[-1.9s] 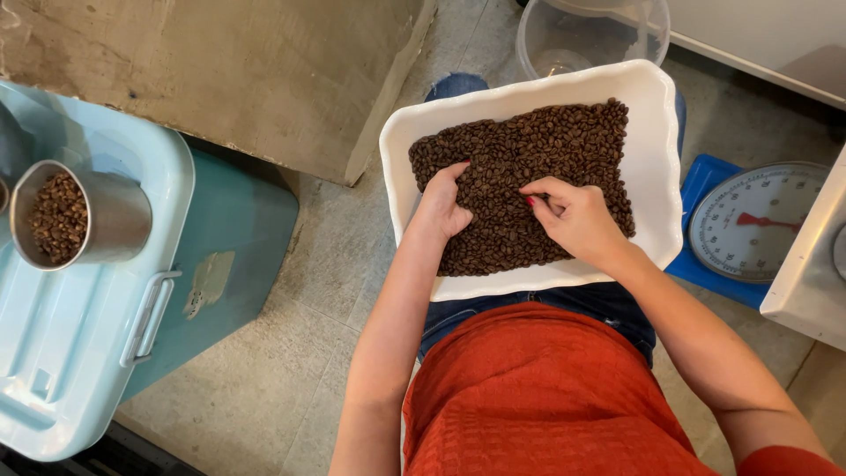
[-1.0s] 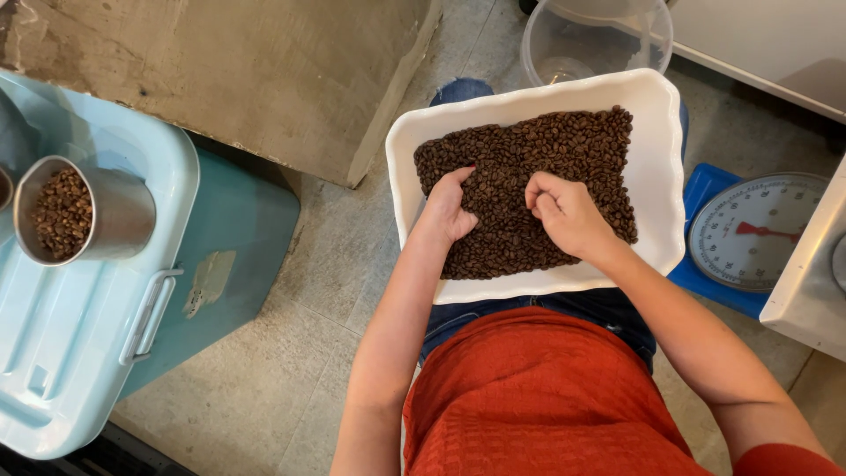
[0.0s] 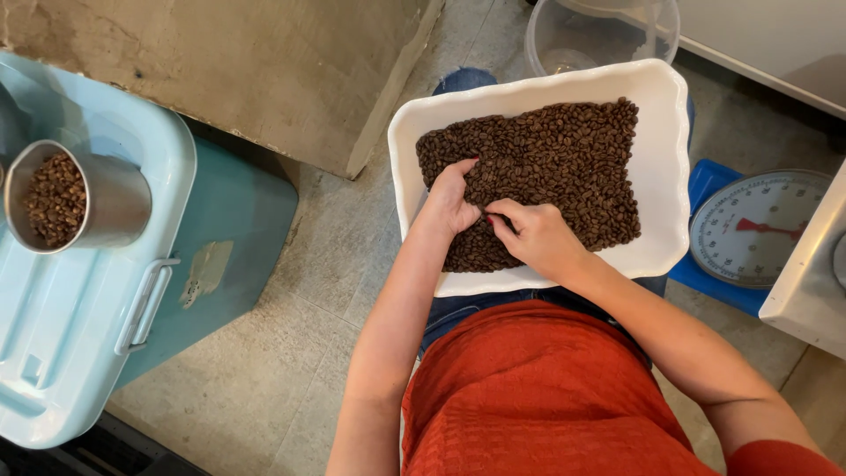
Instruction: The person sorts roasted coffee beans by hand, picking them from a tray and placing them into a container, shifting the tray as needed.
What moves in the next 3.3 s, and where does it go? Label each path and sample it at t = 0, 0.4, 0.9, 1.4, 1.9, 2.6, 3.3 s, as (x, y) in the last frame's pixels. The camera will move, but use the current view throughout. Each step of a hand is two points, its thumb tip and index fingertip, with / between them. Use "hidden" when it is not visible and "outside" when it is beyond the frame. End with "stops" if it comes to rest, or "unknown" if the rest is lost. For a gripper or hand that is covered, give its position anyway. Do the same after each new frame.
left hand: (478, 155)/(494, 162) (478, 154)/(497, 159) (478, 154)/(498, 160) (495, 148)/(490, 152) (462, 146)/(460, 133) (466, 155)/(454, 136) (469, 158)/(463, 142)
right hand: (498, 215)/(488, 212) (493, 214)/(487, 205) (492, 214)/(485, 207) (538, 211)/(527, 218) (597, 151)/(584, 144) (594, 172)/(584, 182) (574, 227)/(563, 225)

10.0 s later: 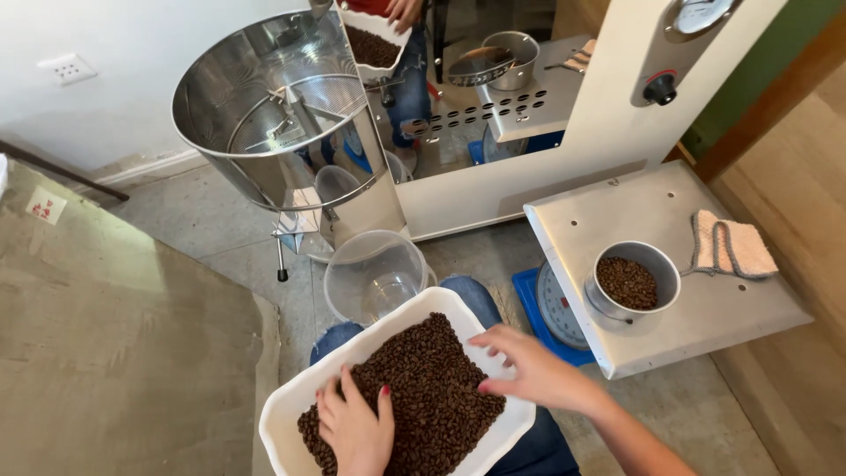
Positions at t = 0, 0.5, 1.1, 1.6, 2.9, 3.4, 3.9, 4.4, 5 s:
handful of roasted coffee beans: hidden hidden (385, 398) (413, 359) (415, 361) (419, 359) (421, 358) (427, 349) (428, 331)
left hand: (386, 394)/(346, 372) (385, 384)/(368, 381) (364, 383)/(383, 367) (388, 339)/(403, 331) (386, 338)/(403, 331) (391, 338)/(410, 334) (393, 350)/(407, 339) (406, 340)/(417, 332) (409, 320)/(420, 315)
right hand: (487, 384)/(474, 338) (445, 424)/(432, 366) (415, 397)/(387, 385) (464, 327)/(444, 318) (468, 337)/(455, 340) (468, 357)/(460, 354) (472, 338)/(467, 346) (476, 405)/(466, 410) (443, 341)/(434, 336)

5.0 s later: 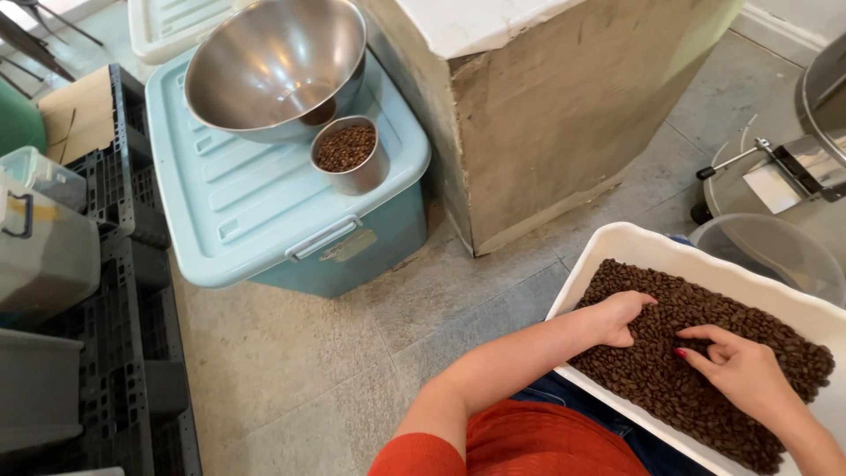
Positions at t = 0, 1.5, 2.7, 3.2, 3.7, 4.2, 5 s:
handful of roasted coffee beans: (652, 327) (618, 331) (632, 329) (641, 324) stops
left hand: (656, 303)/(670, 314) (627, 300)/(630, 312) (641, 294)/(655, 311) (650, 293)/(661, 310) (656, 291)/(660, 305) stops
right hand: (689, 358)/(684, 346) (706, 379)/(717, 383) (677, 330)/(670, 327) (739, 342)/(719, 346) (705, 341)/(693, 330) (734, 338)/(719, 328) (724, 339)/(715, 327)

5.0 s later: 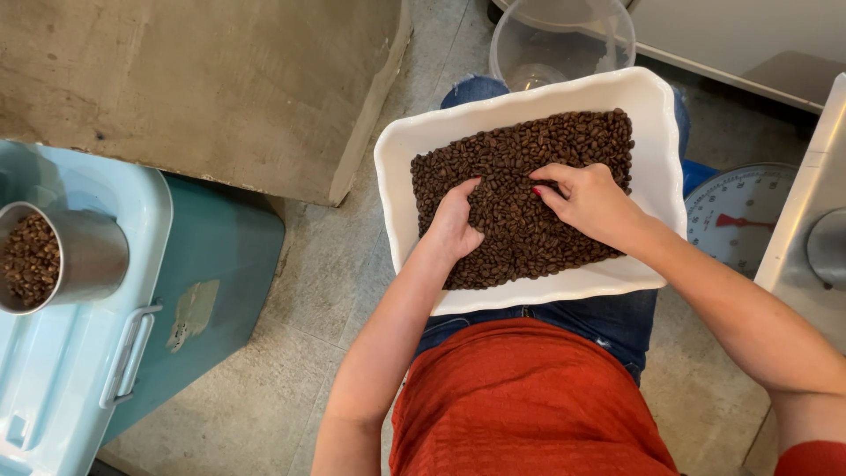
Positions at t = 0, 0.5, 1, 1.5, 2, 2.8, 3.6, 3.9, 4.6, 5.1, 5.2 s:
right hand: (548, 187)/(536, 181) (549, 177)/(540, 181) (568, 202)/(554, 206) (548, 224)/(538, 221) (565, 212)/(558, 226) (526, 216)/(517, 220) (514, 236)/(504, 236) (522, 218)/(512, 224) (503, 238)/(491, 237) (519, 233)/(510, 238) (541, 223)/(529, 234)

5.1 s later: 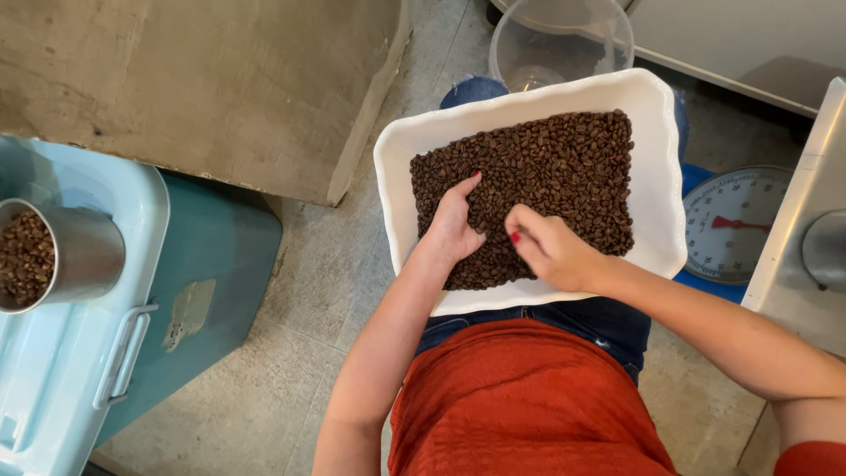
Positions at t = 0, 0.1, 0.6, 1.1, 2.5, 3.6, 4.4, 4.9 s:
right hand: (518, 233)/(509, 238) (540, 224)/(528, 234) (550, 184)/(537, 178) (548, 181)/(540, 187) (505, 197)/(492, 192) (521, 181)/(507, 180) (523, 209)/(511, 211) (529, 208)/(514, 213)

